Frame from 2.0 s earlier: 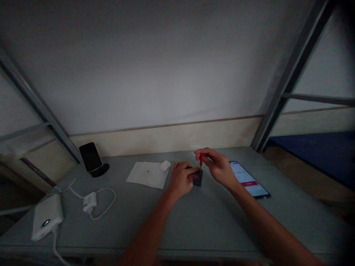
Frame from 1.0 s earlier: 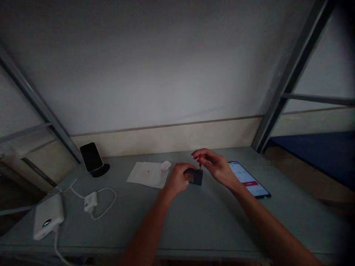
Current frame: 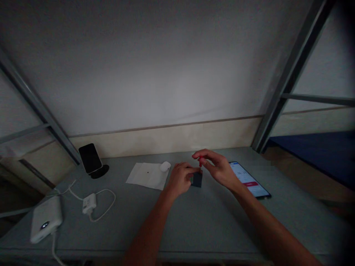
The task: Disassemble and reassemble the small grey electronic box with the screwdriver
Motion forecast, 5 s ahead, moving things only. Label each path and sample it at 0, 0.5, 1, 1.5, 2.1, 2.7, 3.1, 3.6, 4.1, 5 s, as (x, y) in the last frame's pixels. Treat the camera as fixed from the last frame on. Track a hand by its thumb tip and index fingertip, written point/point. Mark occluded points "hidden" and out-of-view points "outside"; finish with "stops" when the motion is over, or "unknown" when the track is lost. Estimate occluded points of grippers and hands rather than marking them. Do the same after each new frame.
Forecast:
small red-handled screwdriver: (200, 163) (201, 162) (201, 162) (201, 160) (209, 156) (206, 158) (204, 160) (202, 161) (196, 162) (195, 164)
small grey electronic box casing: (194, 179) (194, 179) (195, 178) (195, 177) (190, 176) (191, 175) (194, 175) (196, 180) (200, 185) (201, 187)
left hand: (192, 175)/(202, 172) (191, 175)/(203, 172) (201, 177)/(203, 173) (201, 174)/(202, 174) (152, 172)/(152, 173) (186, 177)/(185, 168) (189, 177)/(187, 166) (192, 177)/(195, 175) (189, 169)/(197, 174) (198, 181)/(195, 175)
right hand: (201, 160)/(196, 159) (202, 158)/(196, 160) (202, 159)/(196, 158) (202, 154)/(201, 152) (213, 147)/(214, 140) (195, 176)/(193, 168) (198, 166)/(196, 166) (202, 156)/(198, 151) (196, 157)/(197, 155) (197, 159)/(191, 157)

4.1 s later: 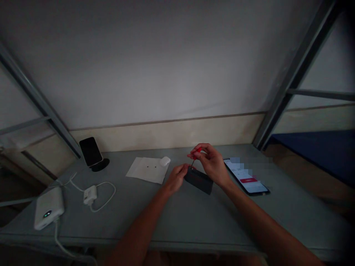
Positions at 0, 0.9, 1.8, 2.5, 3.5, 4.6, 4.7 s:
left hand: (188, 164)/(196, 169) (196, 176)/(194, 170) (192, 171)/(197, 172) stops
right hand: (196, 152)/(196, 150) (196, 155)/(190, 153) (192, 154)/(187, 151) (193, 155)/(187, 152) (193, 155)/(188, 152) (194, 156)/(187, 156) (194, 156)/(186, 155)

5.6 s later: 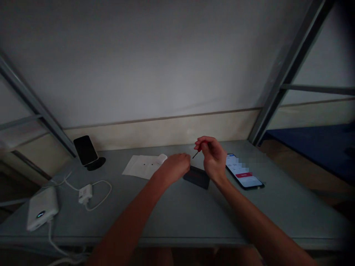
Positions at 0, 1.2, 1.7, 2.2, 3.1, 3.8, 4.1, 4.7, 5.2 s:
small red-handled screwdriver: (199, 149) (210, 151) (204, 150) (200, 152) (200, 152) (201, 150) (202, 149) (211, 143) (210, 146)
small grey electronic box casing: (196, 177) (190, 168) (189, 168) (189, 168) (189, 167) (190, 167) (191, 167) (195, 167) (195, 167)
left hand: (190, 164)/(191, 168) (187, 166)/(186, 163) (186, 166)/(184, 163) (186, 167)/(184, 163) (185, 166)/(184, 162) (186, 167)/(187, 163) (191, 166)/(193, 158) (200, 160)/(201, 162) (147, 161)/(149, 164)
right hand: (204, 143)/(199, 142) (213, 139)/(211, 138) (207, 141)/(205, 141) (201, 145)/(196, 145) (201, 146)/(197, 144) (202, 146)/(197, 143) (200, 146)/(197, 142) (214, 137)/(213, 132) (213, 138)/(212, 134)

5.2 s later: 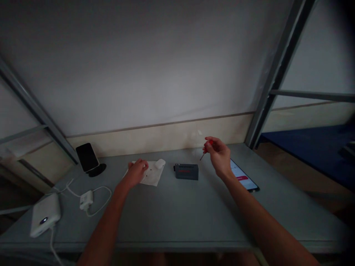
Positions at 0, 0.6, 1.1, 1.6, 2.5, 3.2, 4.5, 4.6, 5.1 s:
small red-handled screwdriver: (205, 151) hidden hidden hidden (190, 163) (188, 168) stops
small grey electronic box casing: (186, 172) (187, 170) (188, 171) (187, 182) (184, 183) (185, 184) stops
grey box cover with red lettering: hidden hidden hidden (187, 175) hidden hidden (193, 157) stops
left hand: (146, 166)/(148, 169) (183, 169)/(183, 163) (183, 171)/(178, 168) (179, 167)/(181, 164) (181, 173)/(187, 168) (182, 170)/(186, 172) (191, 171)/(190, 173) stops
right hand: (207, 143)/(206, 140) (189, 169)/(188, 163) (192, 165)/(191, 165) (185, 172)/(184, 168) (189, 158)/(190, 160) (185, 168)/(184, 169) (187, 167)/(184, 169) (185, 170)/(183, 170) (185, 168)/(181, 168)

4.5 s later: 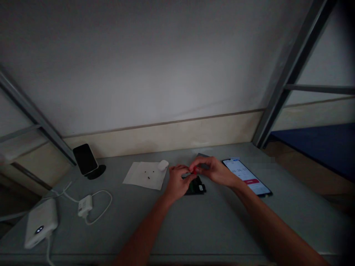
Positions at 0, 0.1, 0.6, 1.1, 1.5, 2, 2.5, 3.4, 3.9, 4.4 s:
small red-handled screwdriver: (195, 171) (194, 172) (192, 171) (183, 167) (183, 166) (183, 168) stops
green circuit board: (196, 185) (195, 185) (195, 186) (186, 185) stops
left hand: (198, 174)/(196, 175) (197, 174)/(193, 175) (198, 176)/(194, 173) (186, 172)/(186, 172) (186, 172)/(186, 172) (187, 174)/(187, 172) (183, 172)/(184, 172) (185, 174)/(184, 174) stops
right hand: (194, 170)/(190, 172) (192, 173)/(189, 174) (192, 171)/(187, 171) (185, 168)/(181, 165) (185, 168)/(181, 166) (184, 167)/(178, 167) (181, 167)/(175, 166) (182, 167)/(175, 168) (179, 170)/(175, 169) (181, 168)/(173, 165)

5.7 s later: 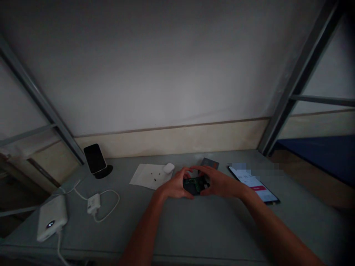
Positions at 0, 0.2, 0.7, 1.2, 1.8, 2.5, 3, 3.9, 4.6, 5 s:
green circuit board: (198, 183) (200, 181) (195, 172) (193, 169) (193, 166) (195, 167) (196, 166) (197, 167) (189, 171) (189, 171)
left hand: (194, 202)/(193, 172) (193, 202)/(192, 172) (186, 166)/(188, 166) (182, 168)/(183, 165) (182, 168)/(184, 167) (188, 171)/(190, 169) (160, 165)/(163, 169) (160, 180)/(168, 176) (153, 176)/(160, 173) (154, 179)/(159, 177)
right hand: (203, 193)/(191, 168) (207, 192)/(194, 169) (201, 182)/(195, 160) (195, 178)/(193, 156) (195, 174)/(195, 156) (196, 173)/(189, 159) (196, 170)/(196, 161) (196, 171)/(197, 162) (192, 175)/(191, 171) (200, 169)/(199, 164)

